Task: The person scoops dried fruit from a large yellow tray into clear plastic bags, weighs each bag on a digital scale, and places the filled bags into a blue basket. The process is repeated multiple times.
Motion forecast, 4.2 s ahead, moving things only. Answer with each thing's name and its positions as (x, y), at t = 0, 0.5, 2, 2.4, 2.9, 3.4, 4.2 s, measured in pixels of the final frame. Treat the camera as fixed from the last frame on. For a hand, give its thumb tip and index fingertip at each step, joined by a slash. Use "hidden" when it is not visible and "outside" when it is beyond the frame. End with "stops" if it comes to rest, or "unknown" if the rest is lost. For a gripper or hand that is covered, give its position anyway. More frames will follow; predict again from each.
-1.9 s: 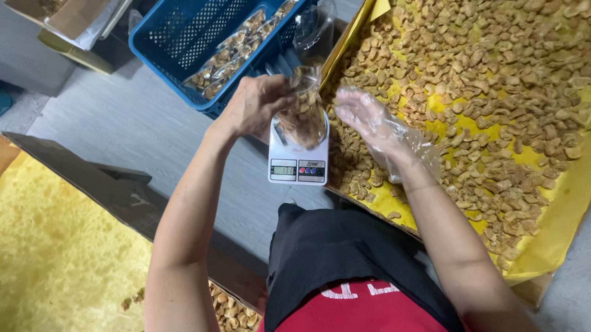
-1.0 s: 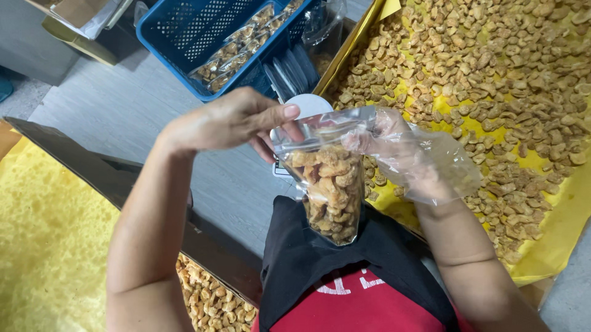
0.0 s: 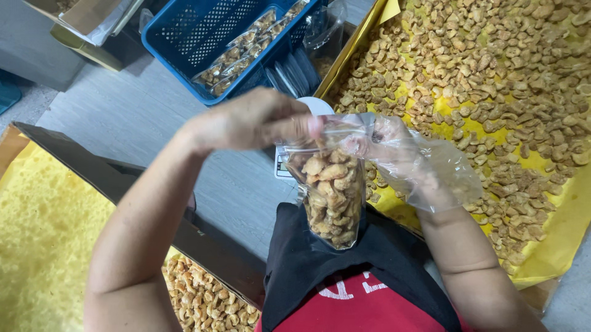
clear plastic bag of dried fruit: (330, 184) (326, 187) (334, 188) (296, 142) (284, 46) (295, 80) (281, 48)
left hand: (312, 135)/(314, 145) (313, 140)/(299, 139) (301, 149)/(296, 134) (268, 134)/(297, 115) (280, 59)/(284, 35) (303, 86)/(294, 70) (300, 166)/(300, 164)
right hand: (344, 148)/(334, 126) (329, 140)/(323, 133) (353, 133)/(345, 132) (331, 118)/(325, 97) (354, 98)/(351, 94) (351, 127)/(352, 127) (337, 125)/(333, 126)

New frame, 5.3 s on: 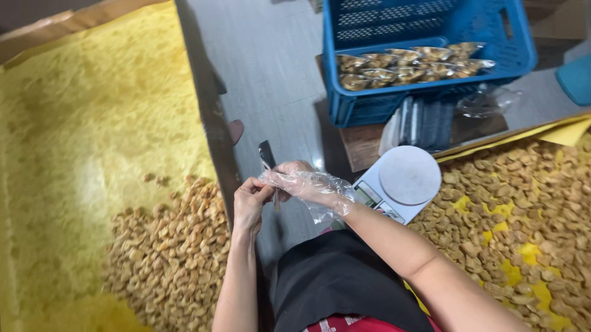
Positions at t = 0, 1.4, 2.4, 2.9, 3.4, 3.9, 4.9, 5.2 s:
clear plastic zip bag: (270, 171) (149, 328) outside outside (176, 331) (179, 329) (141, 270) (120, 236)
left hand: (272, 183)/(268, 185) outside outside outside outside outside (137, 307)/(134, 299) (100, 237)/(108, 231)
right hand: (261, 176)/(269, 187) (165, 331)/(147, 325) outside (191, 325)/(186, 329) (184, 331)/outside (189, 329)/(188, 331) (151, 257)/(145, 258) (124, 229)/(116, 230)

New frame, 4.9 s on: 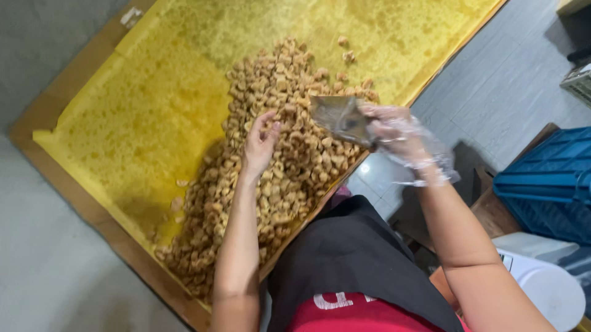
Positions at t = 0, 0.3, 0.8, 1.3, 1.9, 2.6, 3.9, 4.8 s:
clear plastic zip bag: (342, 118) (336, 65) (282, 66) (282, 81) (325, 74) (333, 67) (263, 69) (278, 80)
left hand: (278, 127)/(274, 116) (332, 48)/(338, 51) (261, 79)/(266, 61) (264, 98)/(262, 74) (330, 81)/(313, 62) (341, 83)/(321, 53) (256, 85)/(249, 71) (275, 94)/(264, 72)
right hand: (366, 122)/(356, 114) (343, 64)/(332, 55) (366, 89)/(378, 111) (337, 74)/(335, 97) outside/(340, 17) (367, 3)/outside (270, 69)/(277, 66) (317, 93)/(313, 89)

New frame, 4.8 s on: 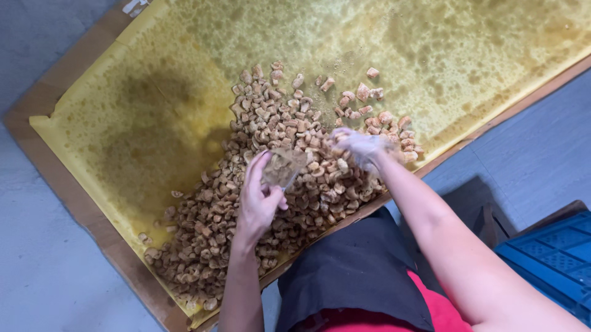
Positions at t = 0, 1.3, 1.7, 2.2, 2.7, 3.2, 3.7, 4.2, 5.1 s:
clear plastic zip bag: (282, 169) (347, 141) (347, 141) (313, 161) (327, 167) (339, 159) (339, 154) (318, 154) (346, 155)
handful of dried fruit: (340, 146) (361, 128) hidden hidden hidden hidden hidden hidden hidden
handful of dried fruit: hidden hidden hidden hidden (360, 144) (361, 151) (335, 160) hidden hidden
left hand: (275, 190)/(267, 154) (347, 138)/(342, 109) (334, 155)/(337, 119) (298, 178)/(298, 146) (309, 184)/(311, 149) (333, 173)/(326, 136) (327, 166)/(330, 136) (307, 166)/(308, 131) (333, 164)/(333, 131)
right hand: (329, 150)/(327, 138) (364, 144)/(361, 141) (414, 90)/(426, 87) (351, 154)/(352, 130) (355, 151)/(354, 135) (369, 150)/(373, 129) (426, 104)/(427, 104) (422, 142)/(430, 140) (382, 132)/(376, 119)

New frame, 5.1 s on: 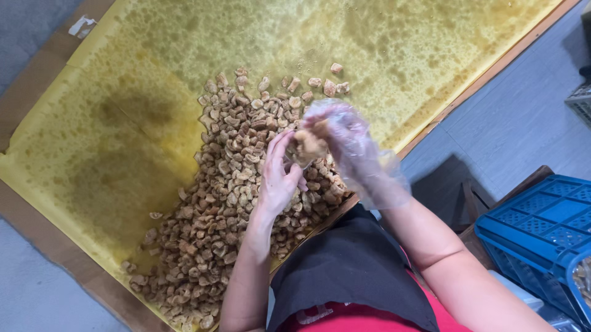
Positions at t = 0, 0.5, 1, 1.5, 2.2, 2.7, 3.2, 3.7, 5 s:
clear plastic zip bag: (305, 152) (280, 163) (236, 172) (224, 158) (228, 173) (302, 199) (484, 318) outside outside
left hand: (293, 163)/(287, 131) (268, 178)/(272, 145) (226, 199)/(221, 168) (216, 187)/(210, 153) (227, 198)/(223, 163) (284, 207)/(300, 169) (463, 317)/(497, 307) outside outside
right hand: (328, 125)/(322, 113) (348, 102)/(349, 99) (289, 124)/(279, 115) (301, 110)/(289, 107) (319, 118)/(313, 114) (361, 167)/(355, 159) (488, 279)/(492, 269) outside outside

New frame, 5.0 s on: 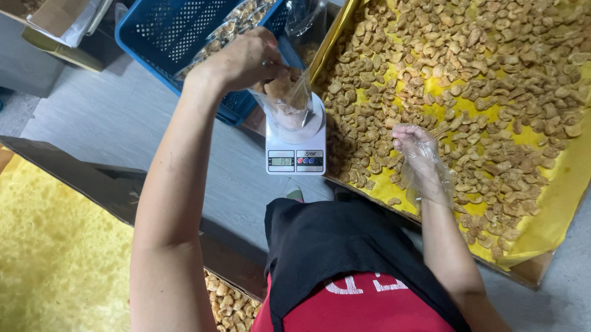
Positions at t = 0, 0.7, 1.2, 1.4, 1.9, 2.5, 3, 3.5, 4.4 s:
clear plastic zip bag: (288, 97) (290, 68) (300, 52) (282, 54) (282, 75) (268, 58) (264, 75) (263, 77) (308, 133)
left hand: (286, 72)/(283, 67) (265, 41)/(256, 45) (269, 27)/(267, 35) outside/(249, 2) (245, 44)/(235, 33) (234, 16)/outside (252, 65)/(244, 64) (230, 57)/(240, 50) (286, 83)/(277, 86)
right hand: (399, 134)/(397, 130) (338, 129)/(331, 125) (332, 94)/(315, 85) (331, 94)/(315, 81) (324, 99)/(315, 82) (310, 104)/(297, 92) (299, 109)/(291, 92) (308, 114)/(293, 106) (358, 100)/(338, 89)

